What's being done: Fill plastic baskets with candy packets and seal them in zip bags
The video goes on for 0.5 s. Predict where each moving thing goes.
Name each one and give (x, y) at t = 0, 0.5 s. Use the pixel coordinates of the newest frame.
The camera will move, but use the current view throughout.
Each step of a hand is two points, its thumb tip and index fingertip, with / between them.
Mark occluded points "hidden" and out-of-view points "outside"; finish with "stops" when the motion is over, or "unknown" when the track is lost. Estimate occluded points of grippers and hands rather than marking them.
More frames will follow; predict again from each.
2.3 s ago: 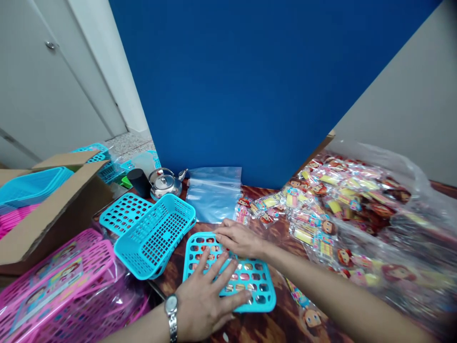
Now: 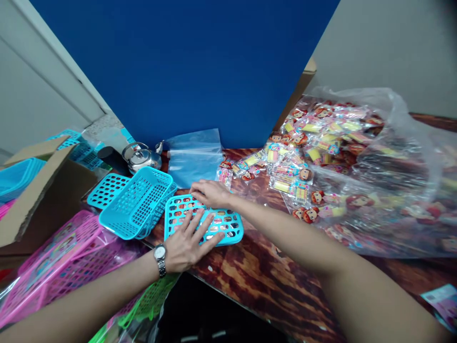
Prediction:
left hand: (201, 246)/(223, 234) (210, 249)/(227, 236)

